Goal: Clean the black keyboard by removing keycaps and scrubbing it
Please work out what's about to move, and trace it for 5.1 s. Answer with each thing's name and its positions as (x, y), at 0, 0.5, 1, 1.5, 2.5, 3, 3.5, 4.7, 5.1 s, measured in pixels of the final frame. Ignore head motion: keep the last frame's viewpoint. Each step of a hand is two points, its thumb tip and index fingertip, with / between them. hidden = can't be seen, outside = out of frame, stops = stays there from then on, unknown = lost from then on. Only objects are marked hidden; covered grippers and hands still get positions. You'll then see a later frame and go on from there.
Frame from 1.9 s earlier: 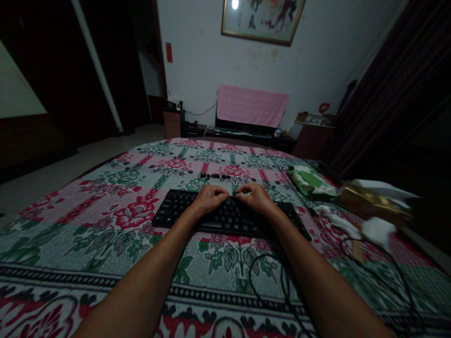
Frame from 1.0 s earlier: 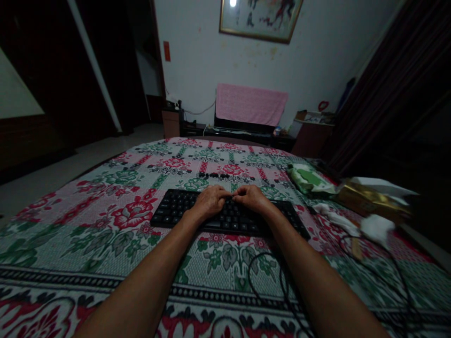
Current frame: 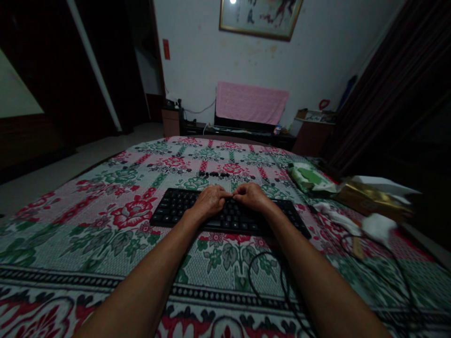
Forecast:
left hand: (222, 199)/(234, 196) (224, 200)/(233, 197) (224, 201)/(233, 199) (223, 195)/(228, 190) (222, 192)/(221, 197) stops

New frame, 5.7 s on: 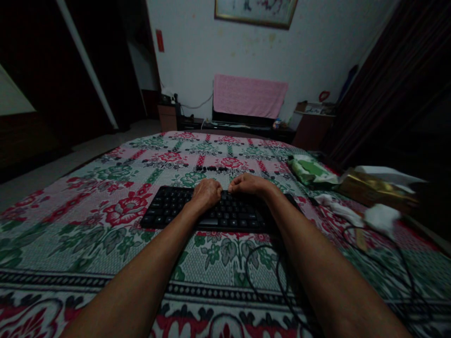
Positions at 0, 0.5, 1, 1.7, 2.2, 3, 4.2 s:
black keycap: (225, 169) (225, 169) (225, 169) (225, 169) (224, 168) (226, 181) (222, 188)
left hand: (220, 189)/(220, 192) (220, 189)/(220, 192) (220, 188)/(220, 193) (215, 183)/(216, 189) (205, 183)/(207, 190) (220, 182)/(223, 184) (214, 188)/(213, 194)
right hand: (231, 192)/(233, 194) (230, 192)/(233, 194) (229, 193)/(233, 195) (233, 180)/(230, 182) (228, 171)/(223, 168) (231, 184)/(223, 180) (228, 189)/(223, 186)

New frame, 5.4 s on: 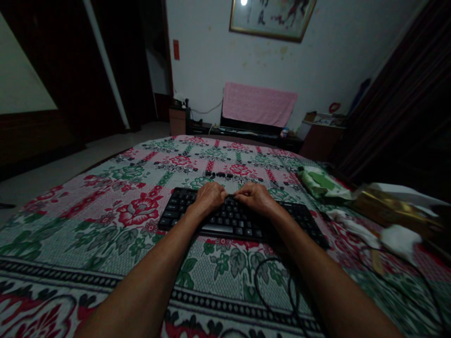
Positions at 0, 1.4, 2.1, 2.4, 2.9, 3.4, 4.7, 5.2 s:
right hand: (238, 196)/(234, 196) (239, 200)/(243, 203) (241, 198)/(245, 202) (241, 199)/(244, 200) (240, 200)/(243, 202) (239, 202)/(244, 201) (238, 189)/(235, 191) (233, 178)/(230, 174)

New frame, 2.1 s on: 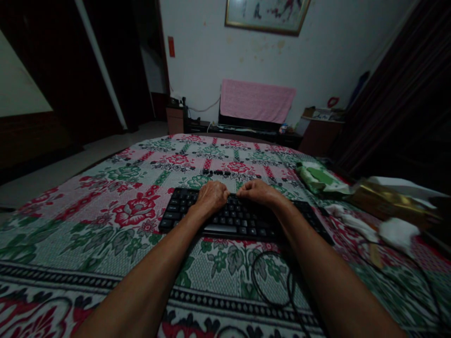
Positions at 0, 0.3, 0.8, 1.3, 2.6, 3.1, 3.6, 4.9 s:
black keycap: (227, 173) (227, 173) (227, 173) (227, 173) (227, 173) (228, 172) (238, 182) (231, 187)
left hand: (228, 192)/(225, 197) (227, 193)/(224, 199) (228, 194)/(224, 199) (228, 194)/(225, 199) (222, 186)/(219, 194) (216, 187)/(215, 193) (219, 187)/(218, 194) (229, 184)/(230, 188)
right hand: (238, 195)/(242, 199) (238, 197)/(241, 198) (238, 197)/(241, 199) (237, 199)/(241, 199) (235, 186)/(233, 188) (231, 175)/(227, 171) (242, 184)/(237, 182) (234, 188)/(231, 185)

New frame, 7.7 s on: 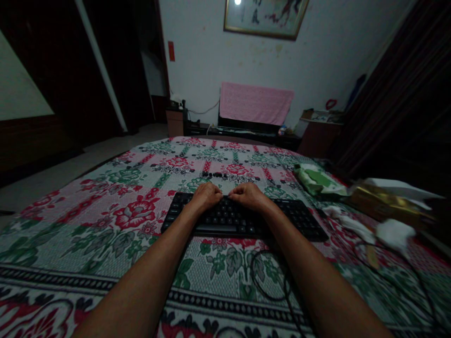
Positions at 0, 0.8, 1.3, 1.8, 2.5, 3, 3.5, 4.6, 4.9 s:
black keycap: (220, 175) (220, 175) (220, 175) (220, 175) (222, 174) (231, 181) (224, 188) stops
left hand: (220, 195)/(223, 197) (223, 194)/(223, 199) (223, 195)/(222, 201) (222, 194)/(222, 199) (211, 190)/(211, 197) (214, 187)/(214, 193) (221, 191)/(225, 196) (224, 191)/(228, 191) (224, 190)/(228, 189)
right hand: (232, 196)/(230, 199) (235, 197)/(235, 199) (235, 198)/(236, 201) (233, 192)/(233, 198) (226, 177)/(223, 175) (233, 184)/(229, 179) (227, 191)/(224, 186) (227, 193)/(226, 189) (227, 193)/(227, 191)

